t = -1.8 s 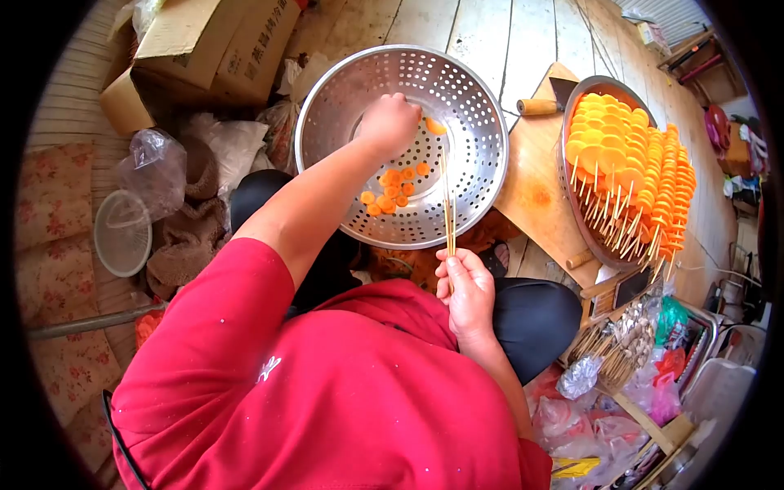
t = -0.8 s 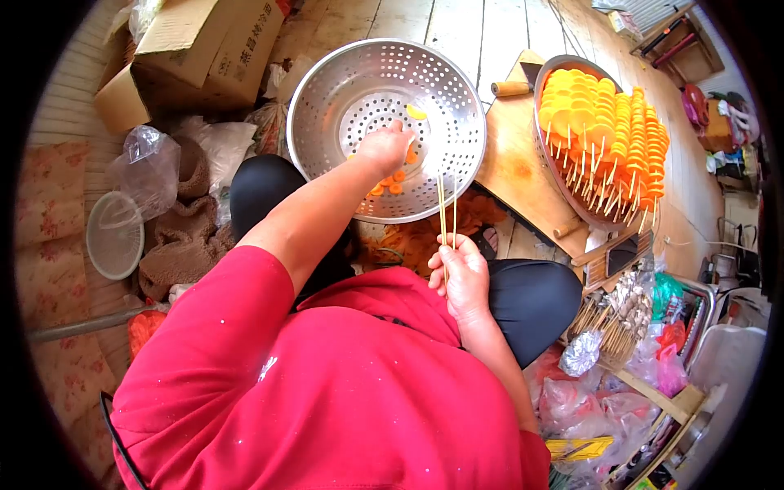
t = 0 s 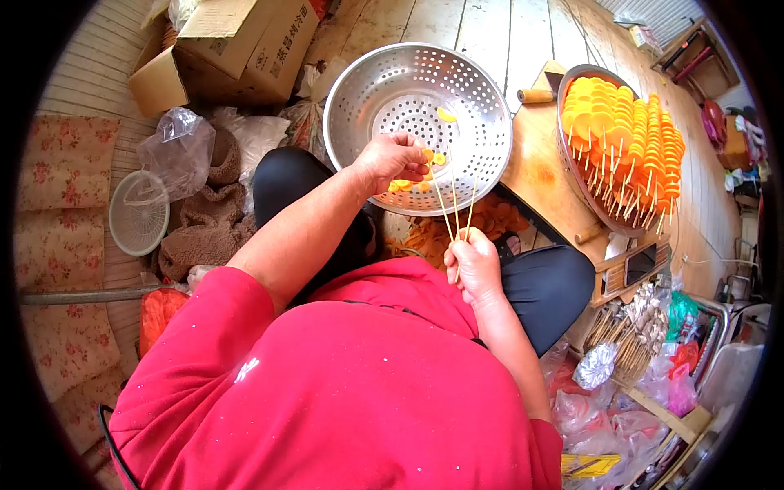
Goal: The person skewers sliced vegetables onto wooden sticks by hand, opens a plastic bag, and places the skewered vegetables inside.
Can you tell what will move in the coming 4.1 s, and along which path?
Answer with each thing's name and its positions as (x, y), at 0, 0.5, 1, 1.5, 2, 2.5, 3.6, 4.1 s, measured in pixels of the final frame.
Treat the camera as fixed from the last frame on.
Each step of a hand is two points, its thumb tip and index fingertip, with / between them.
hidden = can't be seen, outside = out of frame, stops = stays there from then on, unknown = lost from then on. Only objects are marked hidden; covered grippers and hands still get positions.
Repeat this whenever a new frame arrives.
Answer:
bunch of wooden skewers: (457, 218) (455, 223) (444, 231) (459, 214) (457, 208) (449, 210) (461, 204) (465, 208)
round carrot slice: (428, 154) (440, 212) (436, 237) (451, 224) (449, 222) (442, 229) (452, 216) (455, 219)
round carrot slice: hidden hidden hidden hidden hidden (414, 125) (452, 207) (454, 210)
left hand: (427, 156)/(422, 153) (433, 216)/(434, 210) (427, 240)/(427, 234) (414, 160)/(418, 155) (412, 162)/(416, 157) (410, 124)/(410, 120) (443, 200)/(444, 195) (407, 162)/(411, 158)
right hand: (455, 244)/(454, 242) (448, 246)/(445, 238) (440, 257)/(434, 259) (454, 240)/(448, 232) (455, 237)/(448, 231) (447, 243)/(440, 238) (455, 229)/(449, 225) (458, 232)/(452, 228)

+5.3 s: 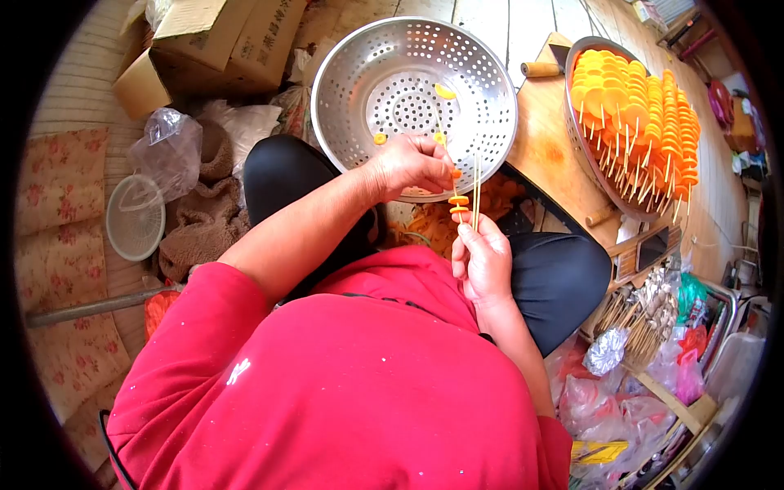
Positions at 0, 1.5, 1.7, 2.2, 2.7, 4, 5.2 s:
round carrot slice: (456, 174) (453, 195) (447, 202) (450, 201) (453, 200) (459, 189) (459, 190)
round carrot slice: hidden hidden (417, 134) (413, 115) (440, 144) (458, 183) (458, 184)
left hand: (449, 172)/(449, 169) (410, 156)/(406, 153) (416, 138)/(414, 137) (412, 109)/(409, 113) (437, 140)/(435, 142) (413, 149)/(411, 142) (449, 156)/(447, 155)

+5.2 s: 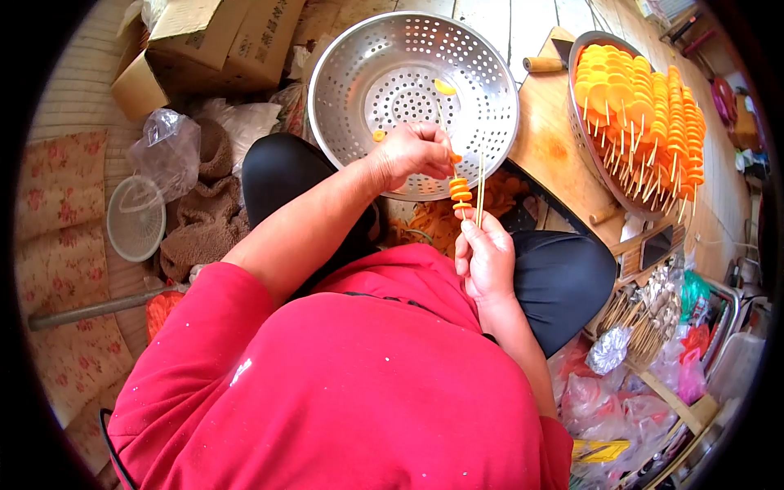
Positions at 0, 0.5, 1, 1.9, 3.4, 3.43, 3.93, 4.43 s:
round carrot slice: (456, 158) (458, 172) (455, 177) (449, 186) (463, 174) (461, 176) stops
round carrot slice: hidden hidden hidden (427, 108) (462, 168) (460, 170) stops
round carrot slice: hidden hidden hidden hidden (440, 125) (438, 116) (427, 102) (454, 167)
left hand: (449, 154)/(448, 152) (450, 168)/(451, 164) (424, 138)/(424, 134) (424, 110)/(423, 105) (434, 131)/(432, 128) (436, 123)/(434, 119) (424, 102)/(423, 95) (450, 160)/(451, 159)

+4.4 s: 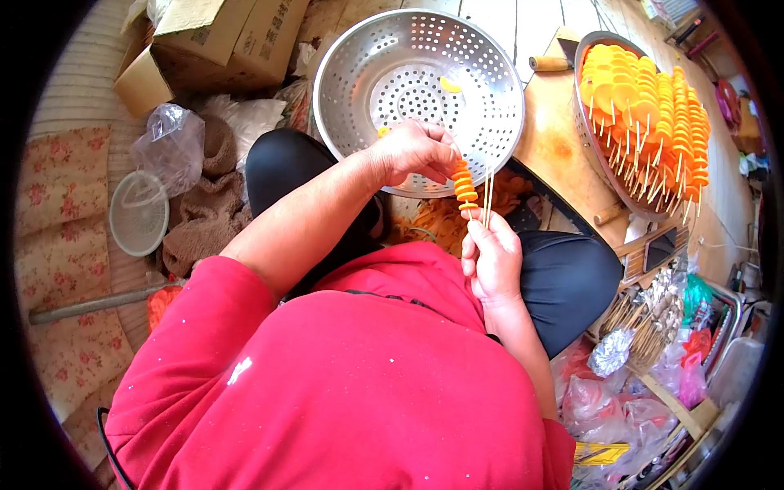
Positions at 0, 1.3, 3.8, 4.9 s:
round carrot slice: hidden (426, 102) (445, 167) (456, 161)
round carrot slice: hidden hidden (425, 106) (455, 156)
left hand: (455, 157)/(456, 156) (422, 102)/(422, 99) (422, 103)/(421, 102) (409, 162)/(412, 154)

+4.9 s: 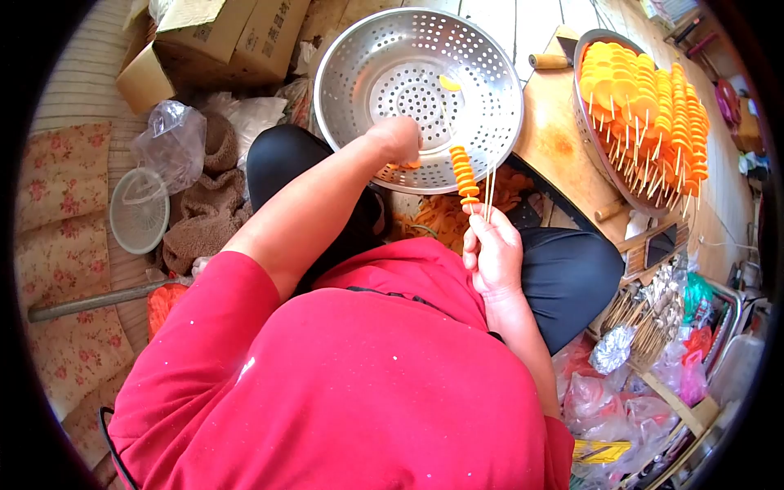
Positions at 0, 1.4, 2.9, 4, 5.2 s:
round carrot slice: (467, 184) hidden (454, 193) (466, 184) (455, 194)
round carrot slice: (466, 178) hidden (452, 186) (463, 178) (452, 187)
round carrot slice: (463, 171) hidden (449, 180) (461, 171) (450, 181)
round carrot slice: (462, 165) hidden (447, 174) (460, 166) (448, 175)
round carrot slice: (461, 160) hidden (444, 168) (458, 160) (445, 169)
round carrot slice: (458, 156) hidden (442, 163) (457, 156) (444, 162)
round carrot slice: (457, 151) hidden (440, 156) (455, 150) (441, 156)
round carrot slice: hidden (446, 123) (437, 152) (454, 145) (439, 152)
round carrot slice: hidden hidden (417, 104) (451, 140) (437, 147)
left hand: (411, 157)/(413, 150) (441, 119)/(440, 118) (415, 101)/(415, 100) (427, 122)/(428, 124) (423, 106)/(420, 105)

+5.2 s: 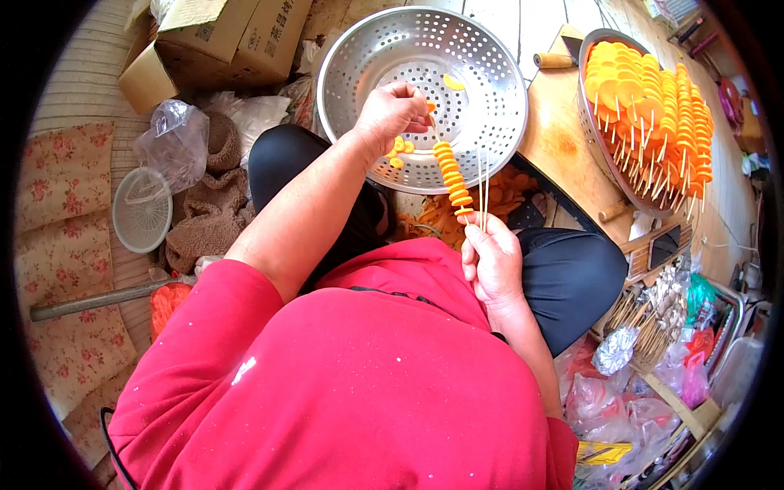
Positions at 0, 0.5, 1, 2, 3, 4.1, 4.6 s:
round carrot slice: (450, 169) (458, 163) (462, 160) (447, 169) (460, 163) (453, 169) (457, 165)
round carrot slice: (446, 157) (455, 153) (460, 150) (442, 158) (456, 153) (448, 158) (454, 155)
round carrot slice: (443, 152) (453, 148) (458, 145) (440, 153) (455, 148) stops
round carrot slice: (441, 147) (451, 143) (457, 140) (439, 148) (454, 144) stops
round carrot slice: (430, 107) (450, 137) (455, 135) (437, 143) (452, 139) (443, 143) (449, 141)
round carrot slice: hidden hidden hidden (423, 104) (450, 135) (442, 138) (448, 136)
round carrot slice: hidden hidden hidden hidden hidden (434, 114) (444, 131)
left hand: (428, 105)/(424, 105) (446, 130)/(443, 131) (398, 140)/(395, 137) (422, 104)/(419, 101) (413, 142)/(413, 136) (429, 111)/(430, 108) (442, 121)/(443, 125)

